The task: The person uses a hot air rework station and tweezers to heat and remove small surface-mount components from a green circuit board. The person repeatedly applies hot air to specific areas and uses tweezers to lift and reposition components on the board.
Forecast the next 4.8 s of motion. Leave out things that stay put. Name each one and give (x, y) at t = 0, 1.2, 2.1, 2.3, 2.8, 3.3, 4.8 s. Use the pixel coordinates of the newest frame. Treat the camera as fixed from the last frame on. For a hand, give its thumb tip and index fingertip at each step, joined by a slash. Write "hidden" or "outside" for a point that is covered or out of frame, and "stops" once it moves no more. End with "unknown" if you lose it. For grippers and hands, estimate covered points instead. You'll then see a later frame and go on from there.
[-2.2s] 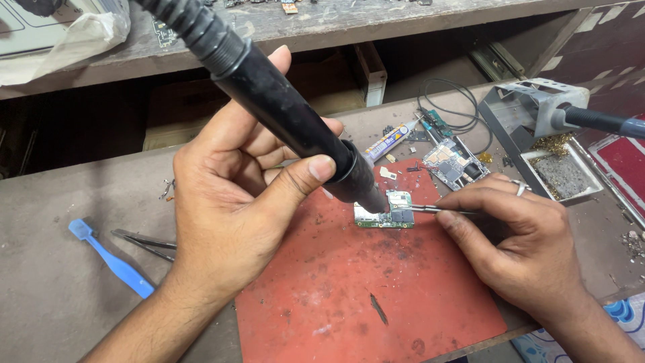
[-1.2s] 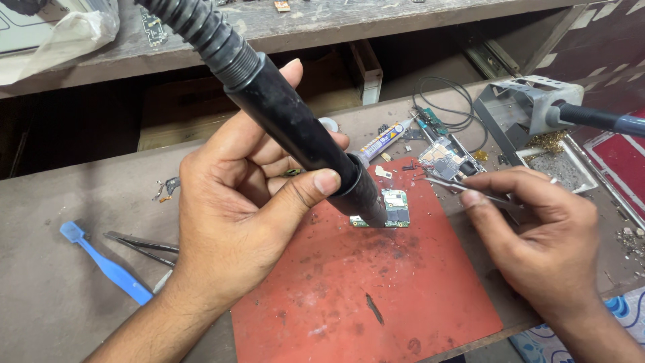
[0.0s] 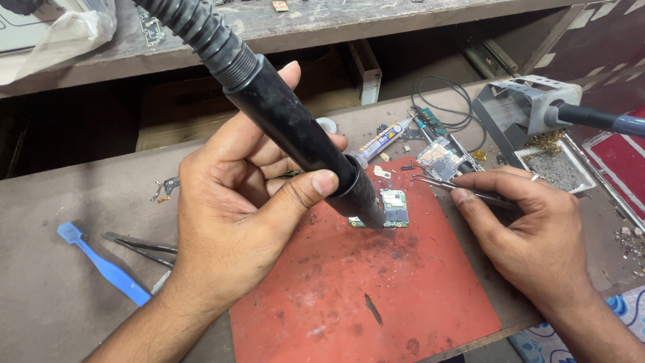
black hot air gun handpiece: (292, 128) (285, 124) (286, 124) (285, 124) (285, 121) (286, 119) (280, 117)
curved-tip silver tweezers: (464, 191) (458, 211) (446, 213) (445, 216) (434, 223) (433, 225) (439, 236)
left hand: (326, 175)/(288, 71) (320, 172)/(282, 68) (324, 170)/(280, 68) (323, 172)/(279, 70) (320, 168)/(281, 65) (321, 169)/(283, 66) (315, 165)/(274, 63)
right hand: (460, 195)/(460, 182) (460, 222)/(454, 206) (455, 224)/(448, 208) (453, 226)/(448, 211) (440, 234)/(435, 220) (440, 234)/(435, 220) (444, 240)/(442, 225)

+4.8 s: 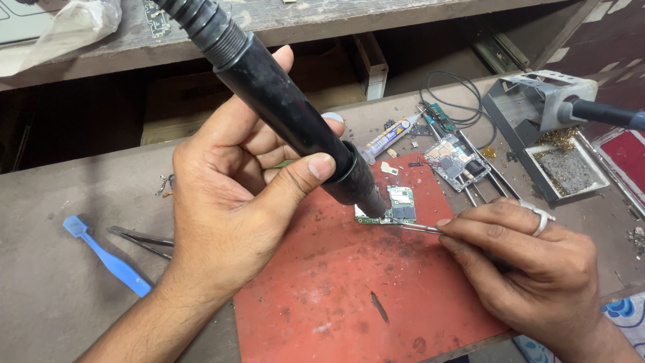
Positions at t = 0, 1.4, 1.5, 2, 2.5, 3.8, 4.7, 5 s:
curved-tip silver tweezers: (445, 234) (477, 217) (478, 216) (479, 215) (473, 213) (486, 215) (474, 182) (470, 182)
right hand: (451, 238)/(450, 223) (473, 215)/(474, 202) (473, 215)/(474, 203) (475, 214)/(476, 201) (471, 213)/(470, 198) (479, 211)/(481, 198) (483, 184)/(475, 173) (477, 185)/(471, 176)

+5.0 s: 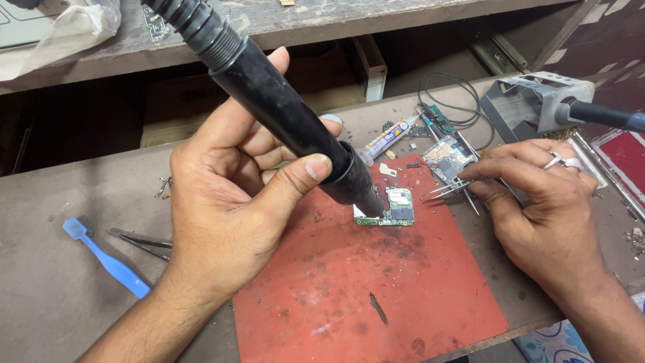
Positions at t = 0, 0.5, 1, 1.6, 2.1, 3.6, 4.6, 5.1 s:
black hot air gun handpiece: (281, 112) (282, 112) (282, 113) (282, 113) (282, 111) (287, 111) (270, 100) (271, 101)
curved-tip silver tweezers: (471, 182) (469, 183) (469, 185) (470, 186) (465, 200) (437, 216) stops
left hand: (321, 159)/(279, 57) (323, 160)/(279, 58) (324, 161)/(280, 59) (323, 162)/(279, 59) (323, 159)/(279, 57) (326, 159)/(283, 58) (312, 146)/(267, 37) (313, 146)/(265, 39)
right hand: (477, 185)/(471, 176) (477, 185)/(473, 180) (476, 186)/(473, 180) (477, 188)/(473, 181) (473, 202)/(470, 193) (441, 221)/(440, 210) stops

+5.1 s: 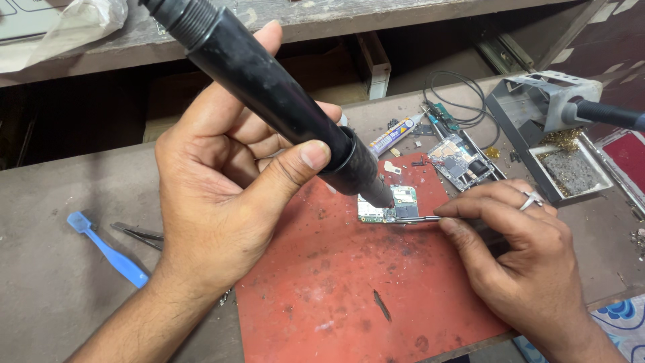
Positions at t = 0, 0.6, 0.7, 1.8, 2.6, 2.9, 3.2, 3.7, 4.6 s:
black hot air gun handpiece: (274, 98) (277, 101) (277, 101) (282, 103) (280, 102) (279, 103) (280, 104) (282, 105) (284, 107)
left hand: (317, 143)/(268, 34) (318, 148)/(274, 41) (319, 148)/(274, 39) (322, 151)/(279, 42) (324, 153)/(278, 39) (324, 153)/(278, 43) (324, 153)/(278, 44) (325, 154)/(280, 47) (327, 156)/(283, 49)
right hand: (446, 221)/(447, 211) (447, 222)/(444, 211) (447, 222)/(445, 210) (447, 222)/(444, 211) (455, 218)/(451, 198) (456, 223)/(451, 210) (452, 225)/(449, 215) stops

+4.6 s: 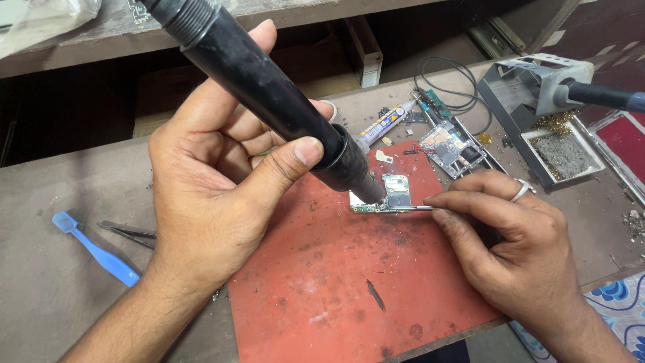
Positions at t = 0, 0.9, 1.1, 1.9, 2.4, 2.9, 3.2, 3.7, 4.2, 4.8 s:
black hot air gun handpiece: (266, 95) (276, 103) (276, 102) (282, 107) (283, 104) (280, 103) (272, 98) (277, 101) stops
left hand: (312, 145)/(263, 34) (316, 151)/(272, 49) (316, 150)/(270, 46) (320, 157)/(280, 45) (321, 155)/(278, 51) (319, 152)/(279, 43) (313, 147)/(270, 37) (319, 153)/(276, 43) (317, 153)/(277, 43) (315, 155)/(272, 42)

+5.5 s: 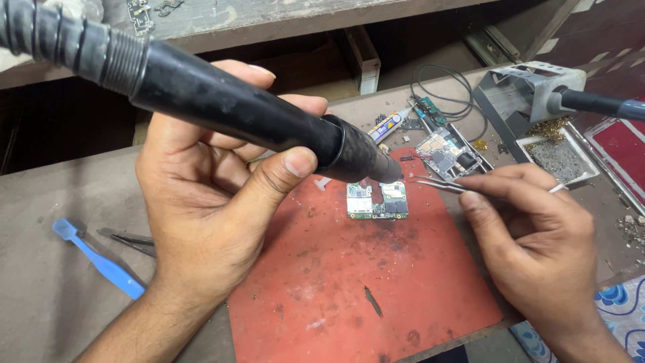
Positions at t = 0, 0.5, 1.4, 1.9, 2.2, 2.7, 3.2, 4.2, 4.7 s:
black hot air gun handpiece: (250, 112) (247, 125) (252, 126) (252, 125) (251, 125) (253, 125) (257, 124) stops
curved-tip silver tweezers: (466, 191) (472, 169) (467, 169) (467, 169) (468, 171) (473, 183) (486, 185) (476, 199) (483, 194)
left hand: (306, 151)/(259, 76) (303, 153)/(255, 88) (300, 157)/(258, 96) (300, 158)/(258, 95) (303, 155)/(261, 102) (305, 155)/(263, 102) (303, 159)/(261, 96) (304, 159)/(263, 102) (305, 159)/(263, 101)
right hand: (470, 198)/(466, 182) (477, 178)/(476, 161) (467, 177)/(463, 159) (468, 177)/(462, 161) (472, 177)/(468, 160) (479, 189)/(482, 173) (493, 186)/(492, 174) (485, 206)/(483, 188) (487, 200)/(485, 183)

